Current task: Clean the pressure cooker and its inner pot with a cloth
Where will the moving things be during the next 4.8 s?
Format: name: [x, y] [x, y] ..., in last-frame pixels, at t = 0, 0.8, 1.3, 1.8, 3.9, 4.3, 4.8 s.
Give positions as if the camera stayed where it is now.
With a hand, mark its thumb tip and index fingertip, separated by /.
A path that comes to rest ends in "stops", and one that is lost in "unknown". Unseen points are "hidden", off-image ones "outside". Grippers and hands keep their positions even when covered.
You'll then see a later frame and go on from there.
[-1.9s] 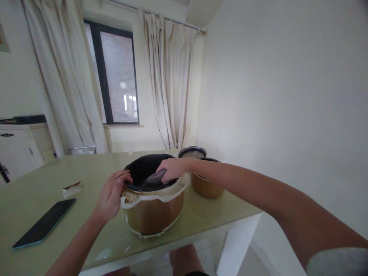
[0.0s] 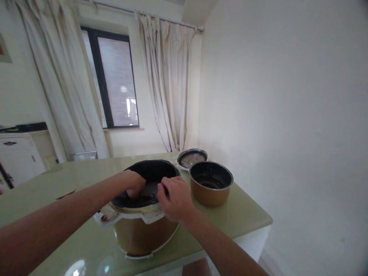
gray-purple cloth: [133, 200] [137, 187] hidden hidden [178, 195] stops
golden inner pot: [210, 184] [210, 184] [210, 184] [210, 184] [208, 183] [208, 182] [151, 142]
left hand: [135, 200]/[136, 195] [141, 174]/[145, 173] unknown
right hand: [159, 186]/[163, 194] [161, 186]/[163, 196] [161, 186]/[162, 195] [162, 185]/[164, 195] [197, 183]/[201, 176] [213, 175]/[214, 176] [166, 143]/[170, 139]

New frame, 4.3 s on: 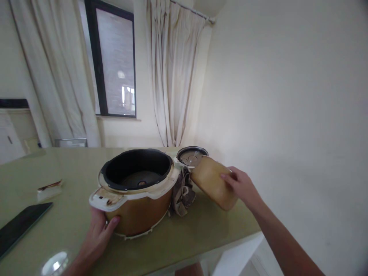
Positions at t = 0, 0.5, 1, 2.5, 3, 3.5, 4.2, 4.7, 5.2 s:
golden inner pot: [214, 182] [165, 135] [137, 162] [142, 171] [142, 171] [142, 171] [142, 171] [142, 171] hidden
white pressure cooker lid: [191, 156] [191, 156] [191, 156] [193, 145] [152, 133] [147, 127] [164, 120] [135, 158] [135, 166]
left hand: [114, 212]/[102, 193] [116, 213]/[106, 195] [115, 213]/[105, 195] [107, 215]/[101, 198] [132, 160]/[119, 142] [154, 151]/[137, 132] [159, 127]/[149, 101] [140, 140]/[135, 128] [145, 145]/[143, 140]
right hand: [221, 176]/[221, 177] [182, 138]/[185, 134] [140, 169]/[141, 162] [200, 156]/[202, 158] [180, 144]/[175, 142] [179, 143]/[172, 140] [205, 132]/[188, 131] [175, 142]/[177, 156] [167, 146]/[167, 149]

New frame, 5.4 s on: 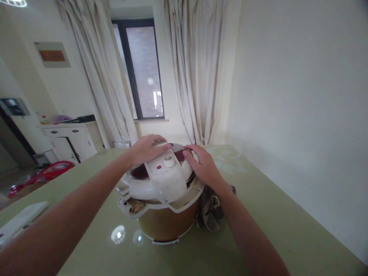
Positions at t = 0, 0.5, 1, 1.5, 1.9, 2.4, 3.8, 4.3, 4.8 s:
gray-purple cloth: [211, 210] [211, 210] [211, 210] [211, 210] [211, 210] [211, 210] [211, 210] [214, 197] [211, 195]
white pressure cooker lid: [160, 171] [166, 175] [166, 175] [165, 178] [162, 173] stops
left hand: [172, 145]/[167, 143] [176, 149]/[173, 148] [176, 148]/[170, 148] [168, 152]/[164, 139] [135, 189]/[139, 172] [151, 201]/[134, 172] [145, 206]/[127, 180] unknown
right hand: [185, 151]/[183, 149] [185, 151]/[183, 152] [187, 155]/[182, 152] [181, 148]/[184, 157] [142, 159]/[160, 148] [148, 163]/[161, 152] [144, 158]/[154, 143] [211, 197]/[211, 184] [214, 210]/[210, 185]

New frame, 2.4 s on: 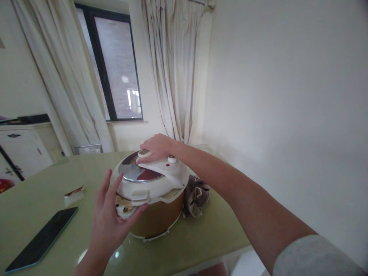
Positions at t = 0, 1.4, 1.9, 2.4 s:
gray-purple cloth: [197, 195] [197, 195] [197, 188] [194, 187]
left hand: [142, 200]/[122, 174] [136, 205]/[115, 183] unknown
right hand: [136, 164]/[146, 154] [132, 160]/[139, 145] [194, 189]/[193, 179] [197, 201]/[193, 180]

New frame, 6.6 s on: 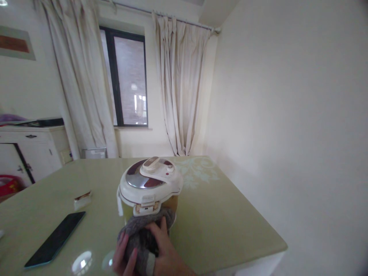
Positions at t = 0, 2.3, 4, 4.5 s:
gray-purple cloth: [144, 236] [129, 204] hidden [155, 200]
white pressure cooker lid: [151, 179] [150, 180] [167, 178] [167, 177]
left hand: [141, 257]/[124, 232] [126, 199]/[121, 187] unknown
right hand: [139, 255]/[141, 222] [134, 162]/[145, 163] [155, 156]/[162, 164] [155, 157]/[163, 164]

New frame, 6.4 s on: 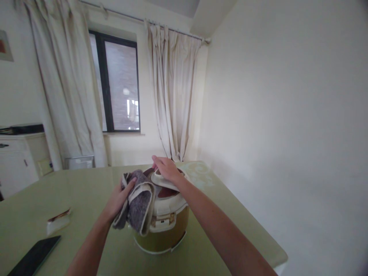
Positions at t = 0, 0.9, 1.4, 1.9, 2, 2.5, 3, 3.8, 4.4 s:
gray-purple cloth: [138, 202] [154, 211] [151, 225] [149, 238] [161, 241] [168, 234] [137, 231] [176, 237] [141, 192]
left hand: [137, 177]/[135, 174] [145, 198]/[144, 185] unknown
right hand: [152, 156]/[153, 169] [152, 157]/[152, 170] [150, 159]/[151, 170] [150, 158]/[151, 171] [150, 159]/[151, 172] [149, 162]/[152, 173] [147, 164]/[152, 173] [151, 158]/[151, 171] [154, 153]/[151, 166]

